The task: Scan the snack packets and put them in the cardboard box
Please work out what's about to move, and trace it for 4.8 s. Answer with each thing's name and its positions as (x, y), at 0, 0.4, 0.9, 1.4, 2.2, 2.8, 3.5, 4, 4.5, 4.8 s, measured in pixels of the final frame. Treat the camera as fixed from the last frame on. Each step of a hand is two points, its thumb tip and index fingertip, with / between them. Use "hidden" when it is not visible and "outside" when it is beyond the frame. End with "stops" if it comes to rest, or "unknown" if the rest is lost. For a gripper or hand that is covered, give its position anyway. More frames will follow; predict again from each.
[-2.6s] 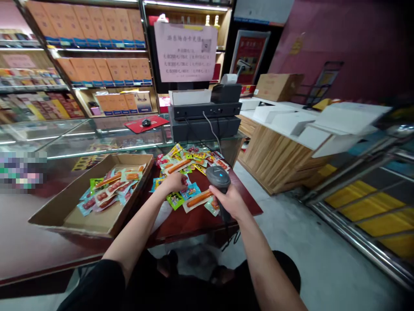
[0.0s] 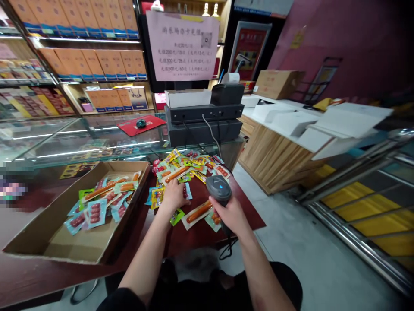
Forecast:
gray barcode scanner: (219, 191) (218, 195) (208, 190) (205, 180) (187, 165) (183, 164) (185, 162) (199, 150) (203, 146) (201, 147)
blue mini sausage packet: (187, 191) (188, 189) (182, 175) (175, 168) (164, 155) (161, 153) (156, 153) (121, 206) hidden hidden
left hand: (189, 202)/(185, 188) (187, 197)/(186, 191) (180, 171)/(180, 173) unknown
right hand: (211, 197)/(212, 195) (210, 201)/(212, 201) (204, 199)/(203, 192) (202, 190)/(203, 187) (184, 173)/(181, 168) (180, 173)/(178, 171) (180, 171)/(181, 170) (191, 157)/(193, 161) (197, 154)/(199, 156) (196, 156)/(198, 157)

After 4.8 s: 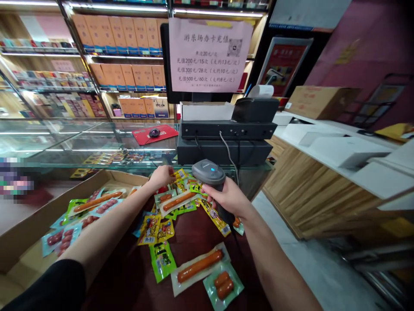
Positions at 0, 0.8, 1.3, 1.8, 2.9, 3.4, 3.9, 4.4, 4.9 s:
gray barcode scanner: (210, 176) (204, 180) (204, 181) (195, 186) (231, 172) (177, 200) (169, 208) stops
narrow yellow snack packet: (173, 179) (180, 174) (173, 171) (54, 230) stops
small yellow snack packet: hidden hidden hidden hidden (204, 184) (154, 195) (146, 205) (134, 198) (67, 268)
left hand: (175, 181)/(174, 176) (185, 172)/(181, 168) (176, 171)/(174, 166) (74, 176)/(73, 166) (208, 189)/(205, 181) (160, 192)/(159, 188) (145, 201)/(146, 195) (133, 198)/(135, 191) (104, 208)/(107, 200)
right hand: (201, 189)/(204, 189) (195, 191)/(201, 196) (194, 191)/(199, 198) (185, 198)/(189, 198) (220, 182)/(222, 190) (173, 217)/(173, 210) (163, 225)/(160, 216) (164, 225)/(166, 222) (165, 227)/(170, 222)

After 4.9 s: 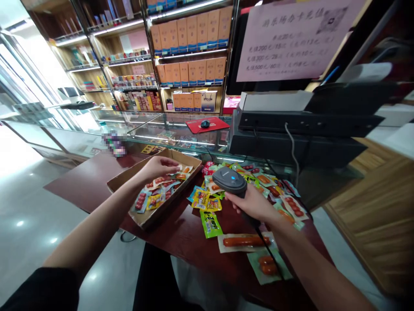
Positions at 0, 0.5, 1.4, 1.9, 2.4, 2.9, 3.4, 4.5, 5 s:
gray barcode scanner: (230, 184) (253, 172) (236, 181) (226, 188) (239, 180) (252, 172) (265, 168) (231, 183) (233, 181)
long yellow-backed sausage packet: (216, 187) (230, 183) (190, 178) (185, 186) (166, 165) (161, 164) stops
green snack packet: hidden hidden hidden hidden hidden (212, 181) (220, 182) (207, 168) (195, 161)
left hand: (182, 169)/(179, 167) (226, 189)/(226, 180) (191, 184)/(193, 178) (185, 192)/(187, 188) (167, 172)/(168, 165) (211, 176)/(211, 171) (215, 192)/(219, 183) (208, 167)/(206, 166) (197, 160)/(191, 160)
right hand: (224, 195)/(227, 194) (243, 181)/(245, 183) (229, 193)/(233, 194) (222, 202)/(224, 198) unknown

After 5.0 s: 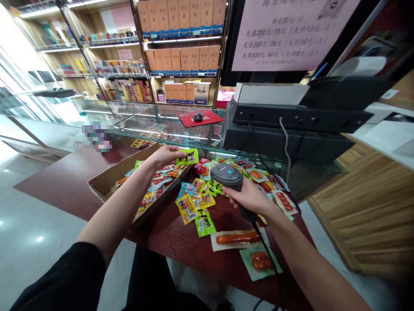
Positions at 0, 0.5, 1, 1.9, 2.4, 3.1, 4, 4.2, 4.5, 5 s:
gray barcode scanner: (227, 178) (240, 174) (251, 199) (214, 191) (216, 192) (247, 191) (249, 204) (234, 198) (223, 198) (225, 199)
green snack packet: (188, 157) (172, 166) (156, 175) hidden hidden hidden hidden hidden hidden hidden
green snack packet: (213, 187) (213, 187) (210, 179) (201, 162) (199, 161) hidden (143, 175) stops
green snack packet: (228, 188) (228, 188) (228, 188) (228, 188) (228, 188) (228, 188) (217, 173) (212, 168) stops
left hand: (189, 156)/(183, 156) (172, 158)/(169, 156) unknown
right hand: (221, 190)/(225, 191) (229, 183)/(234, 188) (237, 205)/(241, 212) (202, 198)/(208, 204) (203, 198)/(209, 206) (231, 197)/(234, 205) (236, 207)/(237, 216) (223, 204)/(225, 212) (213, 204)/(217, 213) (215, 205)/(218, 214)

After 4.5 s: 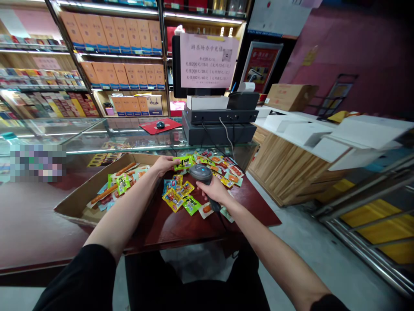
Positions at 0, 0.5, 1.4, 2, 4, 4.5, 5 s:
gray barcode scanner: (201, 176) (202, 176) (195, 172) (218, 175) (197, 175) (194, 175) (225, 176)
green snack packet: (186, 162) (186, 162) (112, 179) stops
small yellow snack packet: (186, 189) (186, 189) (186, 189) (185, 189) (137, 153) (118, 168) (95, 186)
left hand: (184, 162)/(180, 161) (184, 163)/(180, 162) (125, 161)/(122, 161) (189, 183)/(195, 180) (136, 149)/(132, 150) (143, 157)/(138, 159) (185, 182)/(184, 176)
right hand: (195, 183)/(199, 189) (197, 183)/(200, 188) (188, 180)/(192, 185) (211, 181)/(213, 187) (191, 184)/(194, 189) (186, 184)/(191, 188) (218, 183)/(220, 188)

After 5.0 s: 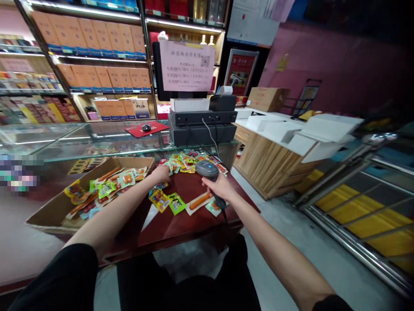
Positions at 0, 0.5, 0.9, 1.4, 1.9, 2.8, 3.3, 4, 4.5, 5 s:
gray barcode scanner: (207, 172) (203, 175) (195, 176) (195, 175) (180, 176) (210, 174) (207, 183) (196, 186) (193, 184) (167, 184)
small yellow snack packet: (165, 182) (168, 180) (175, 165) (174, 164) (99, 169) hidden hidden hidden hidden hidden
green snack packet: (177, 204) (177, 204) (177, 204) (177, 204) (177, 204) (176, 205) (176, 191) (176, 174) (169, 165) (89, 177)
left hand: (172, 182)/(170, 176) (167, 178)/(164, 174) (173, 164)/(168, 163) (173, 164)/(167, 162) (102, 160)/(97, 160) (180, 204)/(179, 196) unknown
right hand: (201, 179)/(204, 184) (197, 181)/(200, 187) (190, 184)/(193, 188) (190, 183)/(193, 188) (174, 185)/(178, 190) (202, 182)/(206, 186) (201, 191)/(204, 196) (191, 194)/(194, 198) (187, 193)/(190, 197) (160, 194)/(165, 195)

